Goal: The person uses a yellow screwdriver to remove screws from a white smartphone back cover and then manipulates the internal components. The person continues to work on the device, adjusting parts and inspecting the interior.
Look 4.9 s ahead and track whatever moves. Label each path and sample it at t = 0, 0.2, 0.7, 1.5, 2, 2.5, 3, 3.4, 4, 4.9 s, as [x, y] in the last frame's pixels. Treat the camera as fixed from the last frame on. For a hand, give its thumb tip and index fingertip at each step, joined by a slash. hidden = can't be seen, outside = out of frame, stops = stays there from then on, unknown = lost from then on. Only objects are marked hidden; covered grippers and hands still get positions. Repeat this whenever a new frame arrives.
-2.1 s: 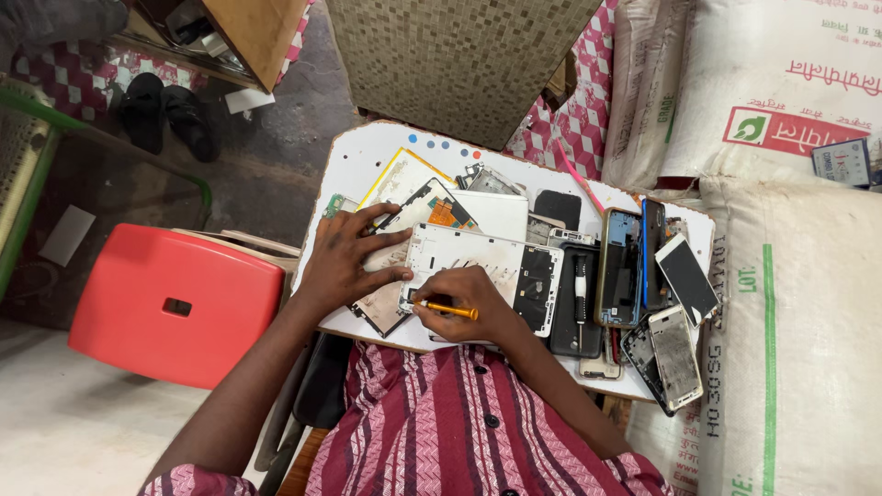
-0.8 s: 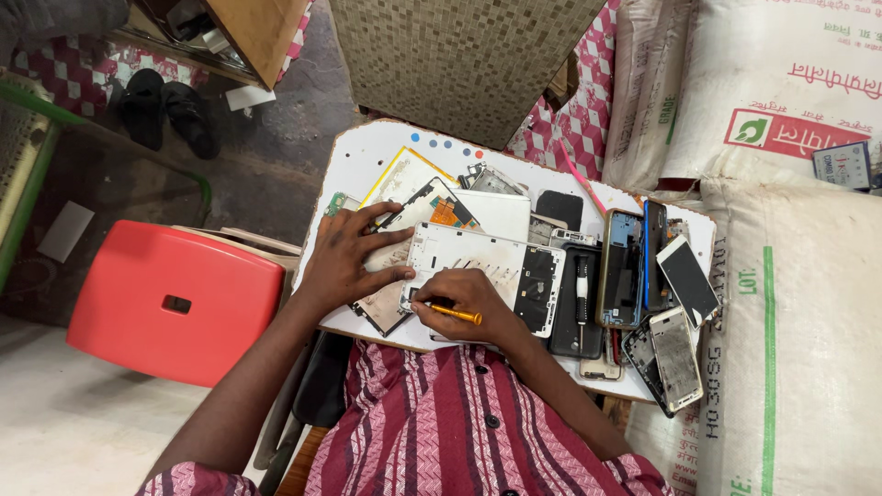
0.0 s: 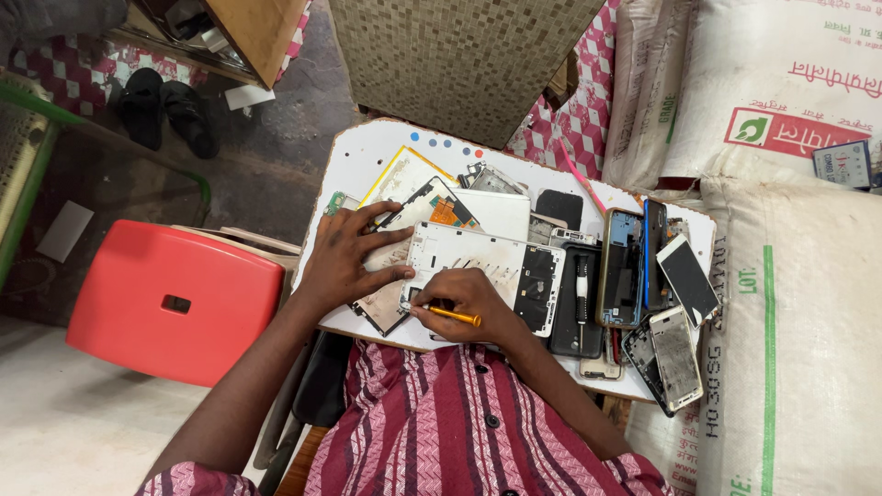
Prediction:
right hand: [415, 313]/[419, 306] [414, 314]/[417, 307] [413, 314]/[417, 307] [414, 315]/[417, 306] [414, 309]/[416, 304] [414, 313]/[417, 307] [412, 316]/[416, 307] [415, 310]/[419, 303] [414, 304]/[419, 297] [415, 296]/[422, 287]

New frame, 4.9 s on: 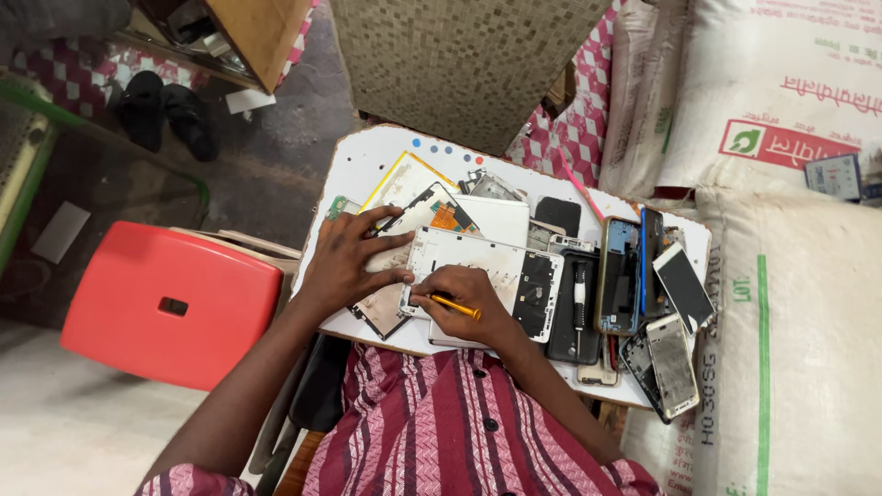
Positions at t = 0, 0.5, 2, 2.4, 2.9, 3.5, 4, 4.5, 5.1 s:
right hand: [414, 301]/[421, 293] [414, 306]/[419, 298] [412, 308]/[419, 301] [409, 314]/[416, 307] [412, 314]/[416, 307] [411, 315]/[416, 310] [409, 310]/[416, 303] [410, 310]/[417, 305] [415, 322]/[420, 312]

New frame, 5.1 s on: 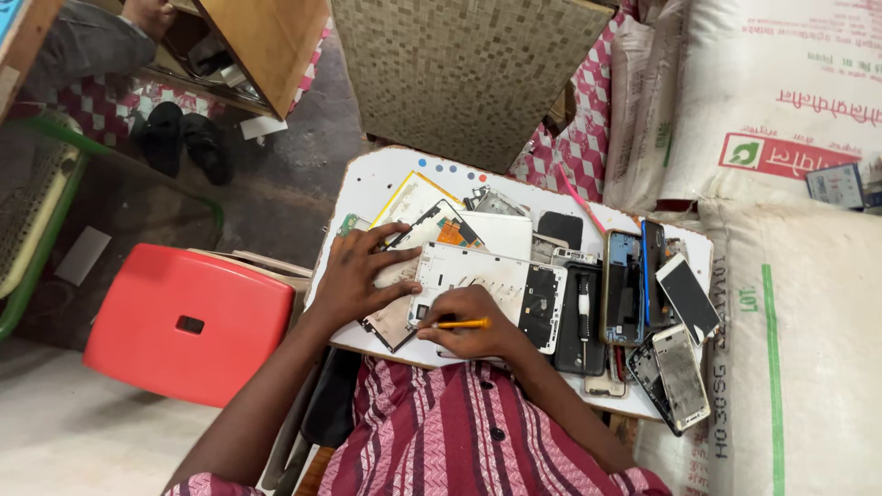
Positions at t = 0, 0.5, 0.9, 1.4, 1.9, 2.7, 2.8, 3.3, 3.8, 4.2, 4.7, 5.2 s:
yellow screwdriver: [459, 324] [458, 341] [456, 341] [456, 340] [456, 340] [459, 336] [462, 336] [464, 329] [481, 318] [590, 330] [594, 333] [591, 315]
white phone back frame with black panel: [489, 295] [489, 295] [488, 296] [487, 297] [488, 297] [487, 297] [487, 297] [486, 296] [491, 297] [487, 300] [486, 320] [463, 326]
left hand: [418, 291]/[417, 252] [417, 292]/[417, 254] [418, 291]/[417, 255] [416, 292]/[416, 254] [418, 291]/[416, 254] [416, 294]/[414, 256] [417, 293]/[415, 255] [416, 294]/[415, 255] [418, 292]/[416, 256] [418, 298]/[426, 252] [429, 309]/[438, 270] [397, 327]/[418, 285]
right hand: [425, 338]/[430, 328] [431, 344]/[428, 330] [436, 344]/[433, 330] [434, 343]/[433, 332] [436, 345]/[432, 334] [436, 340]/[437, 333] [440, 339]/[442, 332] [436, 335]/[440, 328] [450, 317]/[449, 307] [562, 315]/[560, 307] [555, 330]/[571, 313] [549, 318]/[564, 297]

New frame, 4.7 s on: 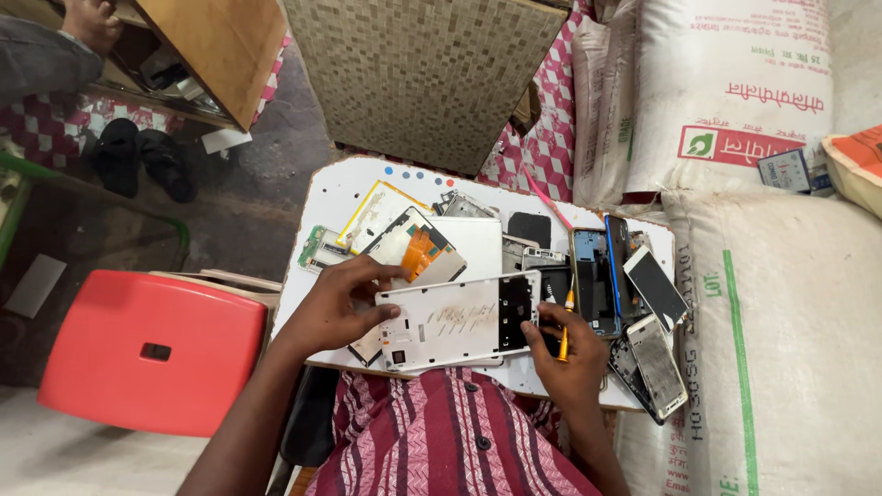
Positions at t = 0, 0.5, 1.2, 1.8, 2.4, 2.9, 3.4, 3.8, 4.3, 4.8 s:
yellow screwdriver: [566, 327] [562, 309] [514, 310] [493, 326] [488, 325] [499, 337] [502, 316] [499, 316] [501, 313] [504, 309]
white phone back frame with black panel: [459, 321] [435, 330] [395, 317] [398, 317] [391, 320] [388, 322] [380, 338] [383, 341] [398, 355] [402, 355]
left hand: [399, 315]/[406, 275] [367, 336]/[387, 291] [394, 287]/[396, 282] [402, 272]/[384, 258] [401, 278]/[389, 260] [395, 278]/[383, 264] [392, 297]/[374, 290] [388, 313]/[400, 259] [428, 327]/[449, 266] [430, 322]/[451, 268]
right hand: [528, 326]/[543, 308] [521, 315]/[534, 293] [488, 301]/[490, 282] [480, 314]/[473, 292] [476, 316]/[476, 301] [484, 328]/[481, 320] [484, 312]/[482, 306] [482, 313]/[480, 307] [482, 309]/[480, 304] [486, 307]/[485, 305]

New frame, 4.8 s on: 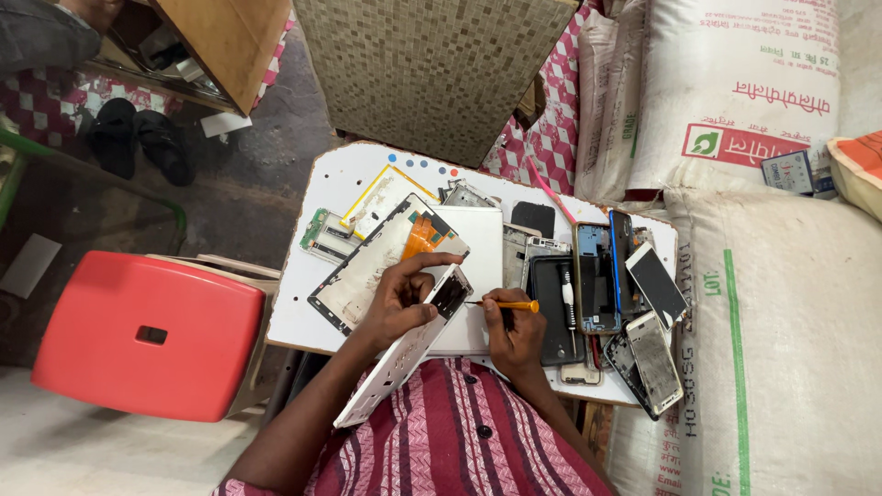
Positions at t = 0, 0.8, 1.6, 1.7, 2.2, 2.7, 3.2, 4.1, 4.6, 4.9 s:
yellow screwdriver: [507, 304] [505, 308] [504, 312] [499, 311] [499, 313] [495, 313] [491, 312] [500, 318] [503, 318] [495, 314]
white phone back frame with black panel: [405, 346] [399, 345] [396, 342] [394, 342] [391, 343] [392, 345] [393, 342] [409, 321] [418, 293] [429, 304]
left hand: [434, 314]/[456, 261] [418, 306]/[441, 256] [409, 301]/[428, 250] [406, 301]/[427, 250] [405, 302]/[424, 253] [405, 302]/[427, 253] [407, 300]/[427, 252] [436, 282]/[442, 254] [397, 321]/[404, 234] [411, 395]/[407, 278]
right hand: [490, 301]/[489, 299] [485, 303]/[483, 305] [482, 305]/[479, 308] [479, 309]/[477, 310] [478, 312]/[475, 313] [473, 311]/[471, 315] [470, 316]/[468, 319] [479, 312]/[480, 310] [483, 306]/[485, 301] [475, 302]/[477, 296]

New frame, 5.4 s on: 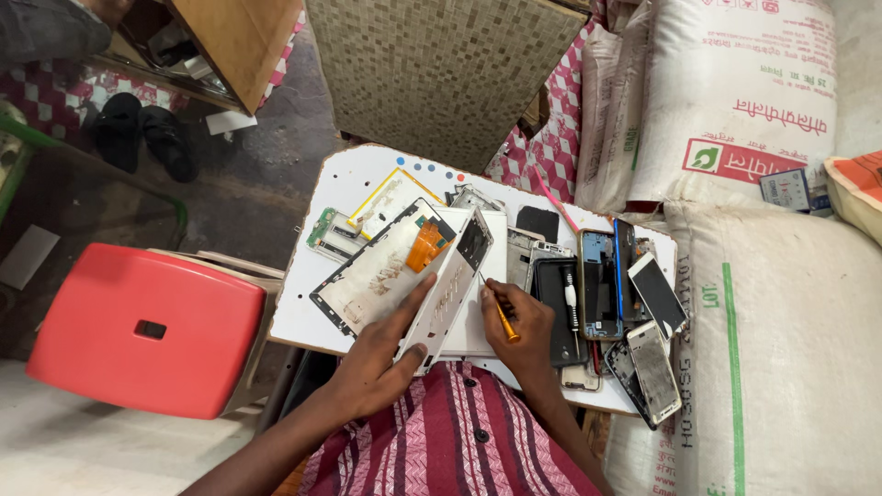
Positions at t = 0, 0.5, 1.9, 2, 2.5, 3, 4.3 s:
yellow screwdriver: [502, 314] [499, 320] [504, 326] [501, 336] [511, 329] [507, 334] [507, 348]
white phone back frame with black panel: [444, 292] [443, 290] [443, 279] [439, 277] [443, 273] stops
left hand: [417, 352]/[429, 272] [417, 348]/[431, 265] [419, 334]/[414, 257] [420, 330]/[410, 252] stops
right hand: [487, 294]/[489, 283] [479, 301]/[480, 293] [480, 293]/[481, 303] [474, 308]/[476, 321] [485, 293]/[480, 306] [480, 302]/[476, 315] [475, 321]/[475, 340]

